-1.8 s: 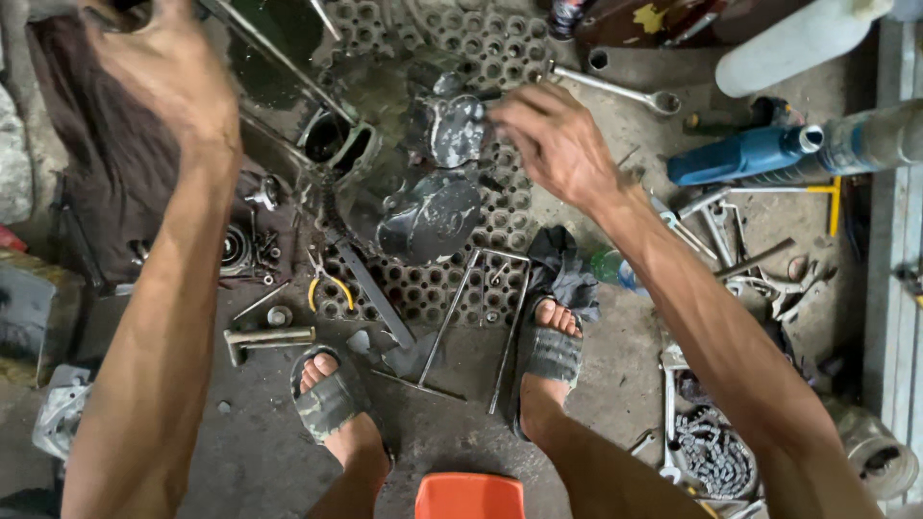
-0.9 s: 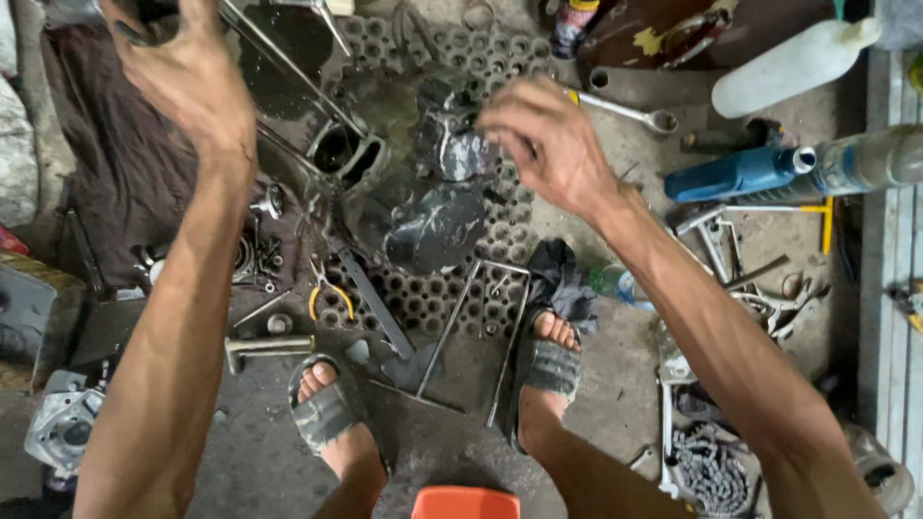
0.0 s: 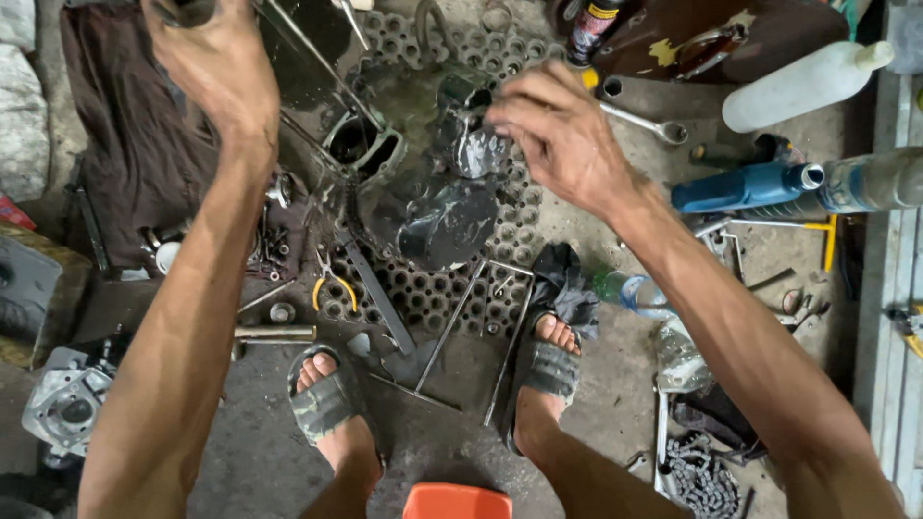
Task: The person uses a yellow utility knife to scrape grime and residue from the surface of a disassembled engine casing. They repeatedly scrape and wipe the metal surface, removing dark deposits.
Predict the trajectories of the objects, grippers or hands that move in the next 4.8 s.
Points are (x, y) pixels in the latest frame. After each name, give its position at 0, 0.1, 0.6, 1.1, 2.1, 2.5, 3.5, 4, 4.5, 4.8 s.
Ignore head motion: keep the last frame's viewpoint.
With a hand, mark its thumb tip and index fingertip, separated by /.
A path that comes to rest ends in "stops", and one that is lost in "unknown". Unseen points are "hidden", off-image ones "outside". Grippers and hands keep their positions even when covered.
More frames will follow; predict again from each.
yellow utility knife: (580, 82) (574, 97) (580, 108) (586, 108) (551, 126) (580, 127) (584, 111) hidden hidden hidden
right hand: (503, 135)/(487, 130) (515, 158)/(483, 153) (505, 146)/(485, 144) (516, 144)/(487, 137) (508, 155)/(478, 150) (531, 151)/(492, 150) (526, 144)/(494, 139) (510, 151)/(498, 139) stops

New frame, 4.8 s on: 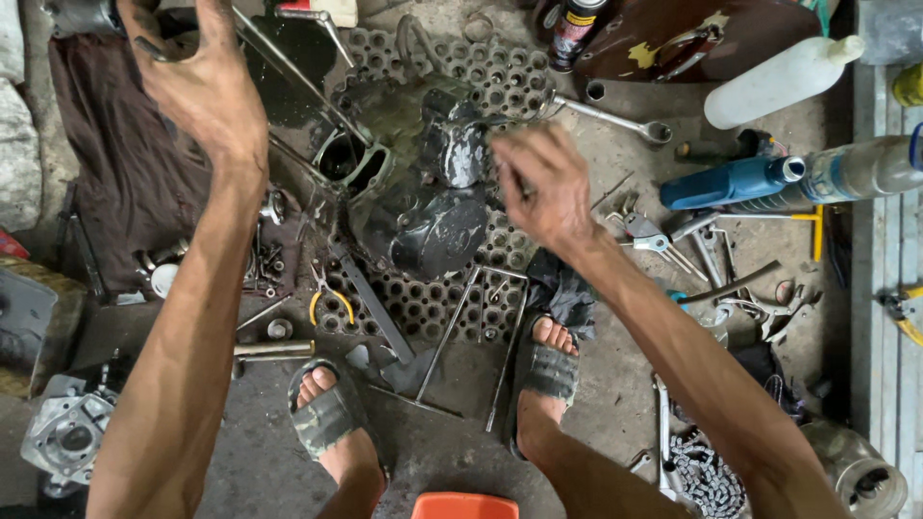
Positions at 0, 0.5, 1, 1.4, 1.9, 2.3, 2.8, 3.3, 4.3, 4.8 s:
left hand: outside outside outside outside/(128, 5) outside outside outside outside outside outside
right hand: (501, 155)/(489, 143) (503, 157)/(481, 148) (494, 164)/(480, 152) (505, 163)/(469, 159) (498, 162)/(468, 154) (494, 160)/(471, 153) (490, 162)/(475, 151) (490, 162)/(472, 156) (496, 180)/(464, 165) (532, 214)/(506, 152)

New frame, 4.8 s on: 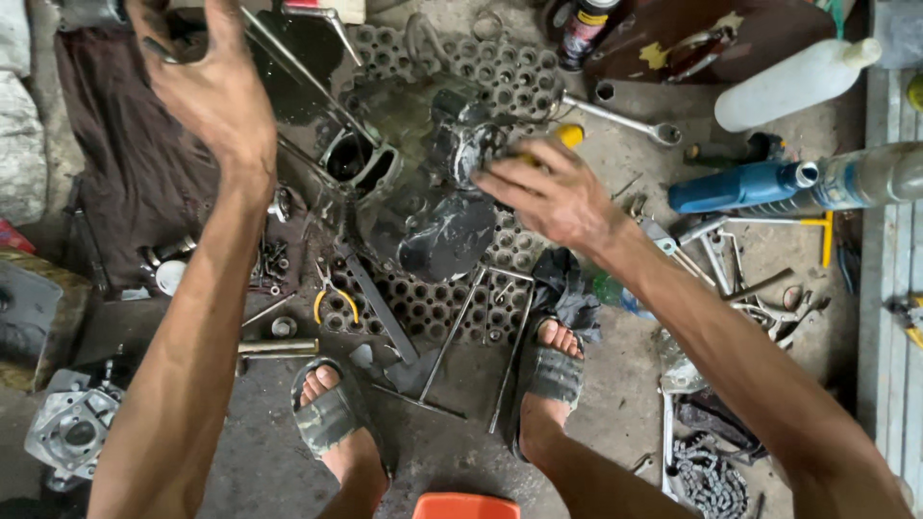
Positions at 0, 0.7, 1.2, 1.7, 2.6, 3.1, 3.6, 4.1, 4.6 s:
yellow utility knife: (539, 150) hidden hidden hidden hidden hidden hidden (576, 143) (570, 146)
left hand: outside outside outside outside outside outside outside outside outside/(131, 6)
right hand: (542, 217)/(517, 154) (541, 173)/(503, 159) (528, 162)/(498, 157) (519, 167)/(499, 159) (513, 165)/(502, 150) (512, 181)/(490, 176) (523, 176)/(495, 169) (532, 173)/(498, 168) (519, 187)/(492, 175)

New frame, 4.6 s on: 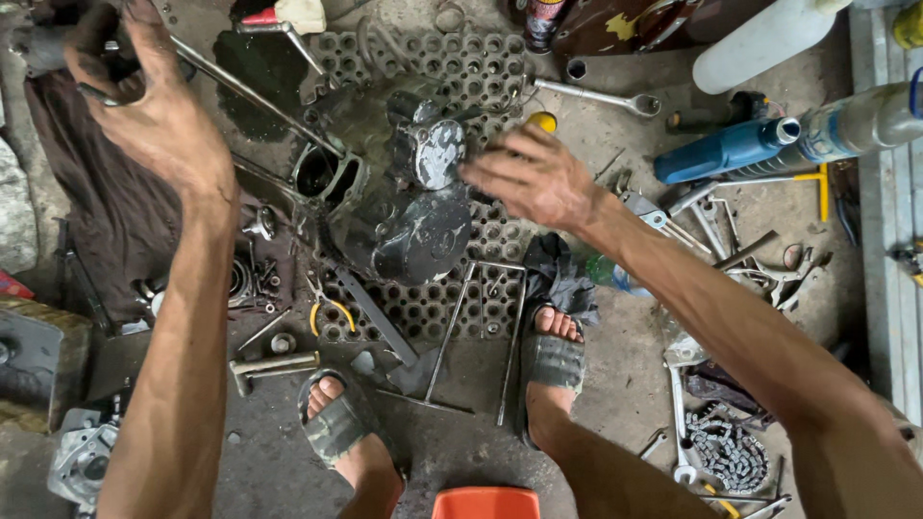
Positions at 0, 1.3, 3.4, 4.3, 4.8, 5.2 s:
left hand: (136, 25)/(70, 40) (132, 9)/(84, 25) (132, 15)/(99, 19) (134, 21)/(79, 35) stops
right hand: (490, 176)/(461, 167) (489, 194)/(461, 174) (487, 160)/(449, 148) (486, 141)/(457, 135) (486, 152)/(458, 143) (489, 148)/(462, 136)

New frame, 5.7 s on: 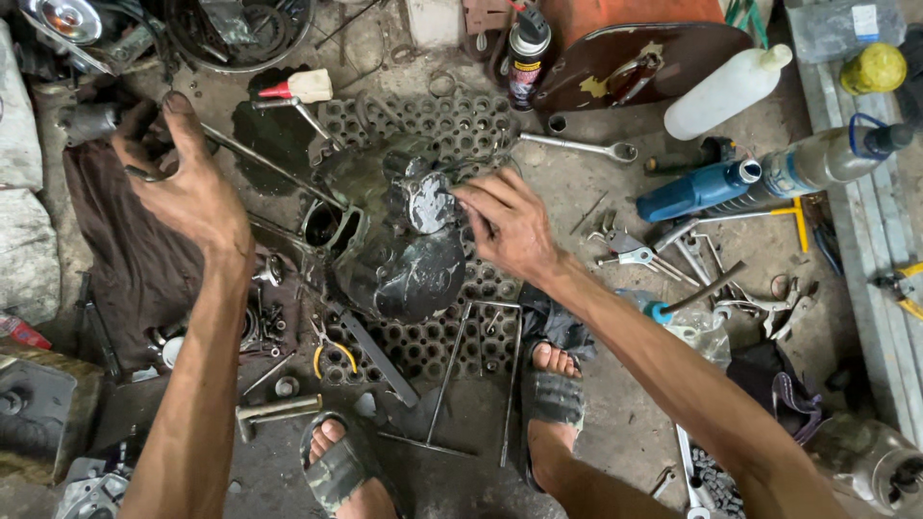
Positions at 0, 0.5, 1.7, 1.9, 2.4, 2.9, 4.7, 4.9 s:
yellow utility knife: hidden hidden hidden hidden hidden hidden (500, 319) (481, 300)
left hand: (171, 109)/(122, 120) (171, 110)/(118, 124) (172, 103)/(145, 109) (172, 108)/(143, 111) (174, 110)/(147, 114) (175, 113)/(118, 141) (117, 167)/(107, 131) (143, 129)/(94, 135)
right hand: (471, 205)/(451, 194) (470, 206)/(451, 193) (453, 208)/(440, 194) (455, 208)/(442, 187) (447, 209)/(437, 189) (450, 211)/(433, 200) (487, 270)/(491, 275) (464, 262)/(463, 243)

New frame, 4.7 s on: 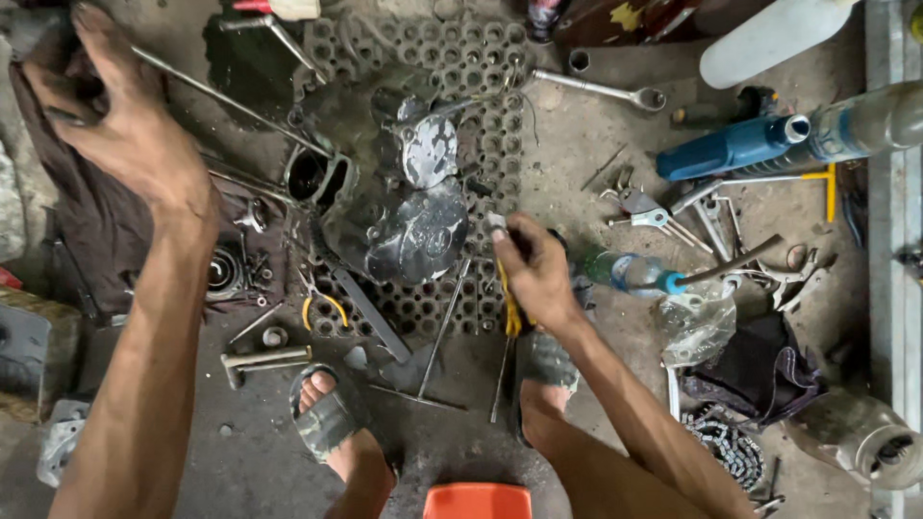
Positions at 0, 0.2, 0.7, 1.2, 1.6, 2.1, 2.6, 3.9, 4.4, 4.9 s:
yellow utility knife: (508, 285) (488, 264) (507, 272) (508, 281) (504, 286) (504, 293) hidden hidden (536, 375) hidden
small dark rag: (577, 280) (577, 280) (577, 280) (577, 280) (577, 280) (577, 280) (577, 280) (577, 280) (577, 280) (439, 212)
left hand: (60, 87)/(46, 39) (85, 38)/(25, 43) (99, 49)/(34, 41) (106, 44)/(51, 43) (122, 46)/(84, 50) (139, 59)/(119, 96) (145, 59)/(117, 59) (145, 59)/(119, 64) (127, 69)/(122, 66) (145, 98)/(148, 108)
right hand: (496, 231)/(500, 236) (471, 222)/(472, 198) (458, 209)/(455, 198) (449, 208)/(445, 198) (445, 216)/(435, 201) (433, 215)/(434, 200) (429, 221)/(426, 213) (421, 232)/(400, 234) (527, 327)/(516, 346) (435, 248)/(435, 246)

